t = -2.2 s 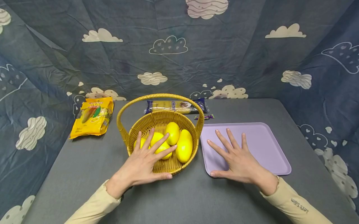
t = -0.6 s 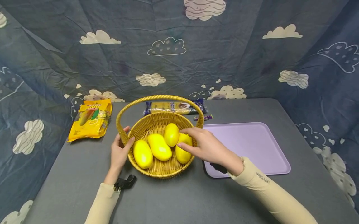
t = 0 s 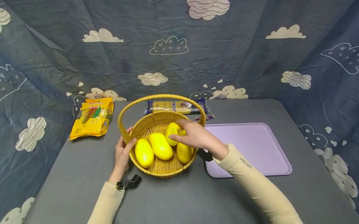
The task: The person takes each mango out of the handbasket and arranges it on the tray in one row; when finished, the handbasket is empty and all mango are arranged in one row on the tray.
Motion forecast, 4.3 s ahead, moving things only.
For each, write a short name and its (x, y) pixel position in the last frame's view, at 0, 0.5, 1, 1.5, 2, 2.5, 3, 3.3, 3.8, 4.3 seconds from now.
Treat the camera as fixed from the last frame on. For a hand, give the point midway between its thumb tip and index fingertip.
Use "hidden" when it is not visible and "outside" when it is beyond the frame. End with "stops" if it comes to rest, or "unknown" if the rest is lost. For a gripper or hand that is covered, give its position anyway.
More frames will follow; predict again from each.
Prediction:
yellow mango: (173, 134) (173, 134) (173, 134) (173, 135) (173, 135) (172, 135) (171, 133) (170, 132) (167, 130) (164, 128)
right hand: (178, 128) (173, 126) (170, 125) (171, 126) (172, 128) (172, 127) (171, 125) (170, 123) (169, 120) (169, 117)

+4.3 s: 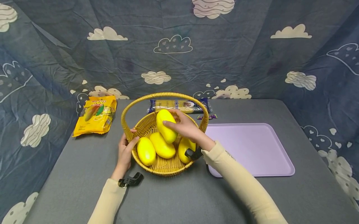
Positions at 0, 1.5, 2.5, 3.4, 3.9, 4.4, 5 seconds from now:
yellow mango: (167, 126) (188, 144) (222, 146) (220, 145) stops
right hand: (171, 116) (195, 137) (229, 140) (228, 139) stops

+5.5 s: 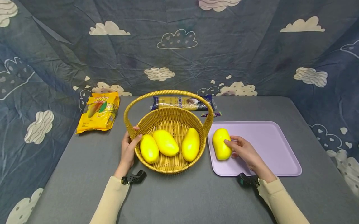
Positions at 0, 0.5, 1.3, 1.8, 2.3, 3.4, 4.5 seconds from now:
right hand: (232, 139) (232, 140) (235, 140) (239, 139) (232, 138) (178, 133) (166, 134)

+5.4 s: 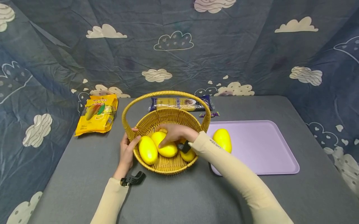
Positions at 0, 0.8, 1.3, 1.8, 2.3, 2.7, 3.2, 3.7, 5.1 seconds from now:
yellow mango: (164, 144) (165, 139) (166, 136) (167, 129) (172, 128) (178, 133) (199, 138) (227, 137) (243, 140)
right hand: (163, 139) (163, 134) (165, 129) (169, 121) (175, 120) (182, 128) (205, 136) (235, 133) (249, 133)

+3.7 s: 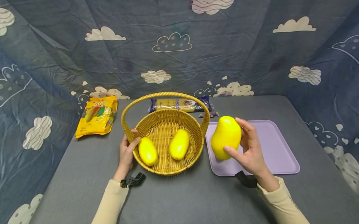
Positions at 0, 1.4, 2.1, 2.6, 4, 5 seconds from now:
yellow mango: (226, 138) (242, 140) (241, 143) stops
right hand: (234, 133) (248, 133) (247, 135) (247, 136) (247, 135) (190, 142)

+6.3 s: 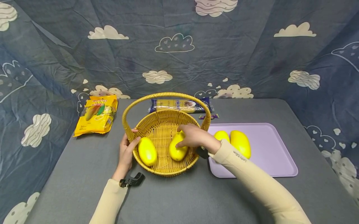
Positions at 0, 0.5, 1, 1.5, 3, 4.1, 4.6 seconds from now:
yellow mango: (179, 146) (178, 145) (177, 145) (175, 145) (172, 146) (171, 143) (179, 142)
right hand: (182, 138) (181, 137) (177, 138) (173, 138) (171, 138) (176, 135) (186, 138)

